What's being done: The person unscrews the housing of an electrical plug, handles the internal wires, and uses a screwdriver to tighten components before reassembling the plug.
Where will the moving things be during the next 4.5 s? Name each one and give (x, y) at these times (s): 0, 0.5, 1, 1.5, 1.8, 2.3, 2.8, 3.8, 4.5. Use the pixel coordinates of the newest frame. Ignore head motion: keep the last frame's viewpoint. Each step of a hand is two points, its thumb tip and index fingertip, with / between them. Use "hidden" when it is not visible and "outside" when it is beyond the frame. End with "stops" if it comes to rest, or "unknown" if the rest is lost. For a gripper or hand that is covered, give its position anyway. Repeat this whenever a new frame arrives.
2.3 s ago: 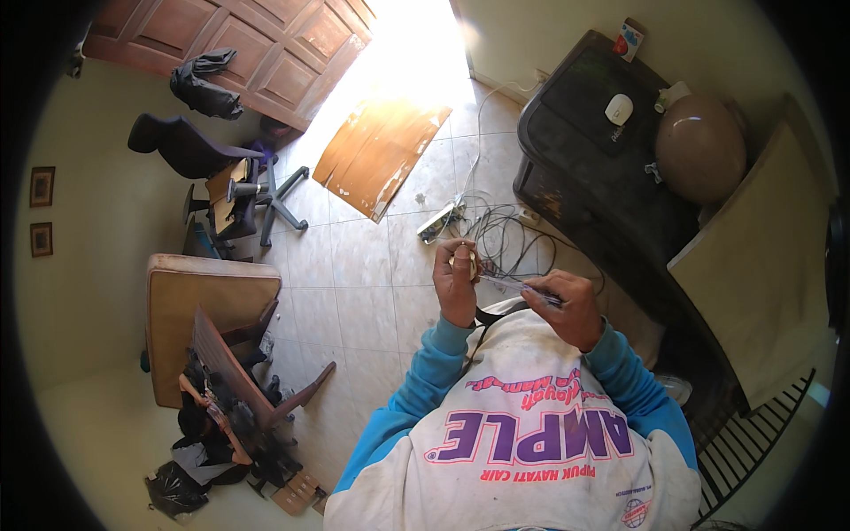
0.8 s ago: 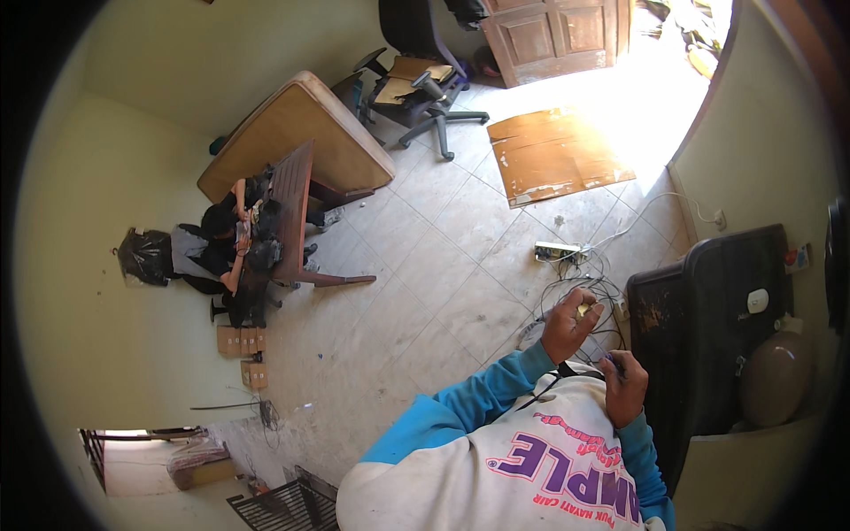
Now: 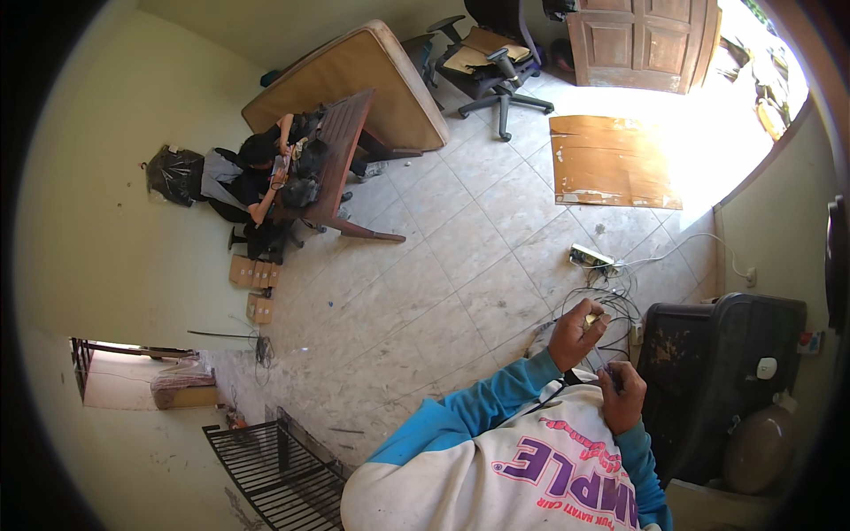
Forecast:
cream electrical plug with black cord: (591, 320) (607, 321) (612, 317) (610, 316) (615, 323) (619, 327) (617, 323) stops
left hand: (608, 320)/(601, 313) (623, 324)/(617, 315) (627, 320)/(621, 310) (625, 317)/(618, 310) (628, 324)/(621, 313) stops

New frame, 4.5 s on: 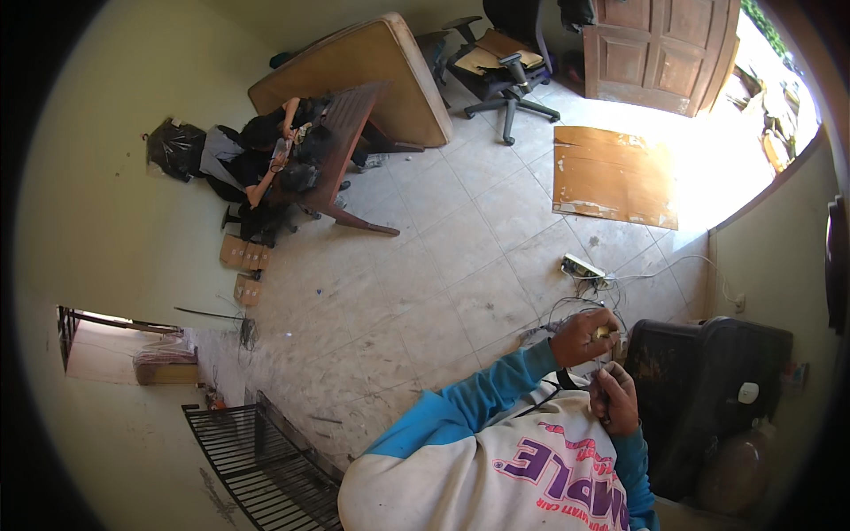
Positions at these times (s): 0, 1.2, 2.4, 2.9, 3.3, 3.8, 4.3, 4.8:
cream electrical plug with black cord: (602, 333) (585, 325) (594, 330) (585, 330) stops
small screwdriver: (602, 390) (600, 362) (598, 358) (589, 359) (593, 354) (596, 355) (597, 357) (592, 362)
left hand: (614, 337)/(611, 329) (583, 295)/(595, 315) (598, 309)/(598, 325) (590, 311)/(589, 328) (593, 299)/(595, 324) (594, 302)/(596, 325) (599, 308)/(596, 326) (593, 315)/(588, 329)

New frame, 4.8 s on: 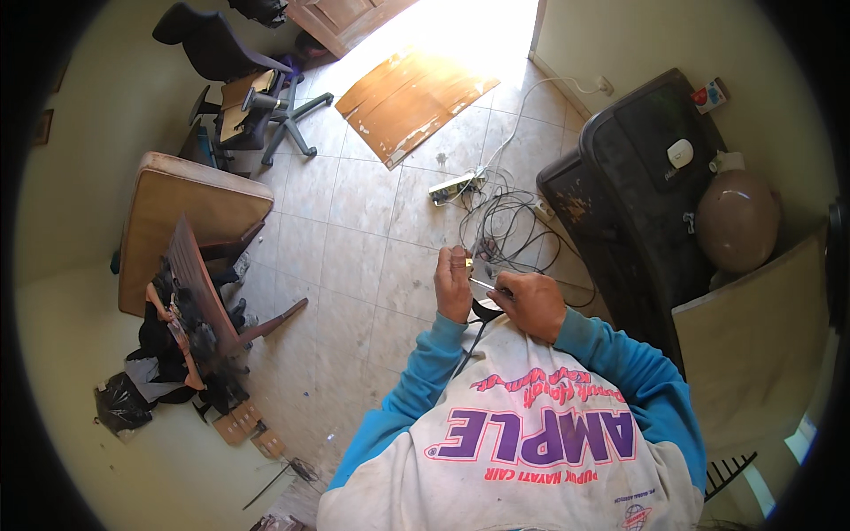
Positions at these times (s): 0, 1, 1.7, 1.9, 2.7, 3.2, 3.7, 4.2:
cream electrical plug with black cord: (467, 265) (455, 263) (434, 259) (424, 262) (307, 341) (367, 216) (399, 237) (446, 239)
small screwdriver: (491, 288) (471, 285) (455, 301) (447, 308) (403, 301) (418, 452) (396, 440) (455, 256)
left hand: (455, 248)/(468, 259) (440, 244)/(457, 252) (420, 246)/(439, 251) (412, 254)/(431, 259) (299, 352)/(320, 325) (377, 189)/(381, 198) (400, 235)/(408, 233) (450, 239)/(448, 242)
right hand: (497, 295)/(505, 293) (475, 289)/(479, 300) (453, 287)/(444, 302) (445, 293)/(433, 307) (395, 306)/(401, 289) (416, 445)/(413, 450) (392, 428)/(396, 432) (449, 249)/(459, 247)

